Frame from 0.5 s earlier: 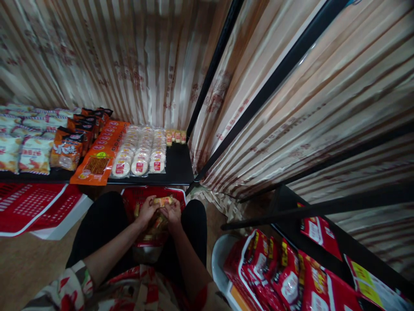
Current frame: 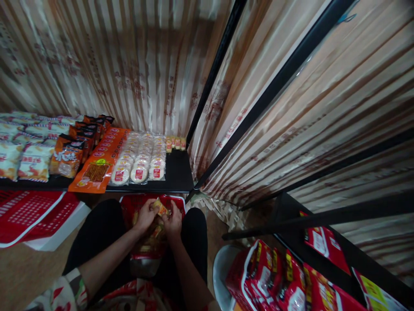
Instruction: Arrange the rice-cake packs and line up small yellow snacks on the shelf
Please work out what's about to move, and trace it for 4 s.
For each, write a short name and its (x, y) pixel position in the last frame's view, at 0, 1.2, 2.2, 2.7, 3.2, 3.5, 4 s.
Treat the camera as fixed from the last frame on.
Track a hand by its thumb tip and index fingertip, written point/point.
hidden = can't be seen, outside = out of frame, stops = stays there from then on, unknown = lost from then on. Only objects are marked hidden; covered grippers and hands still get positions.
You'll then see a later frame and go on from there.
small yellow snack pack: (160, 208) (176, 175) (180, 157) (179, 150) (178, 146) stops
left hand: (159, 207)/(157, 203) (171, 179)/(173, 175) (178, 162)/(181, 160) (182, 157)/(183, 155) (181, 153)/(183, 150) (177, 153)/(177, 149) (176, 153)/(177, 150)

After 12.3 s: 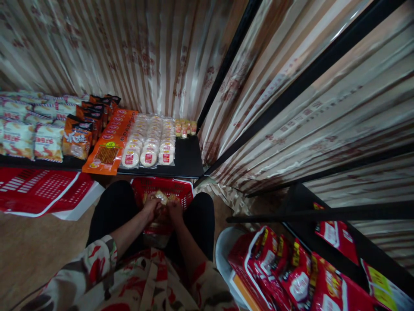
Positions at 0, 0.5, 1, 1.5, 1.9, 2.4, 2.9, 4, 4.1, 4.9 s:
small yellow snack pack: (161, 198) (164, 197) (166, 195) (165, 196) (168, 193) (172, 192) (177, 187) (186, 163) (187, 161) (193, 152)
left hand: (160, 200)/(157, 193) (163, 200)/(160, 193) (162, 196)/(162, 190) (161, 190)/(163, 186) (163, 191)/(163, 185) (166, 195)/(165, 185) (176, 195)/(176, 186) (183, 170)/(183, 168) (184, 168)/(184, 166) (186, 155)/(190, 155)
right hand: (169, 203)/(167, 206) (172, 201)/(173, 197) (173, 200)/(172, 196) (174, 201)/(170, 198) (176, 201)/(170, 200) (181, 198)/(177, 199) (184, 189)/(181, 187) (190, 167)/(190, 161) (190, 166)/(191, 160) unknown

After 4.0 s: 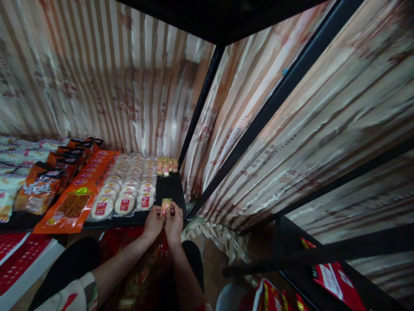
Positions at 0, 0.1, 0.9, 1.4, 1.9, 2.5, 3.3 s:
small yellow snack pack: (166, 206) (167, 203) (173, 191) (174, 184) (176, 174) (176, 170) (175, 168)
left hand: (163, 214)/(163, 211) (164, 212)/(164, 210) (166, 195)/(170, 195) (169, 187)/(173, 186) (176, 181)/(179, 180) (173, 177)/(174, 173) (170, 176)/(171, 173)

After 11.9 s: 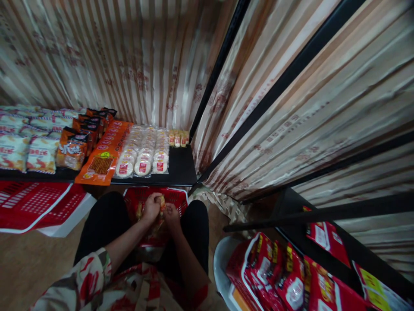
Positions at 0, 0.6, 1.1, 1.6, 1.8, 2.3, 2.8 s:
small yellow snack pack: (162, 203) (167, 199) (173, 186) (178, 177) (180, 172) (182, 165) (182, 162)
left hand: (159, 199)/(162, 196) (164, 195)/(166, 191) (169, 185)/(169, 179) (171, 182)/(174, 174) (173, 180)/(176, 175) (177, 172)/(178, 168) (179, 169)/(179, 166)

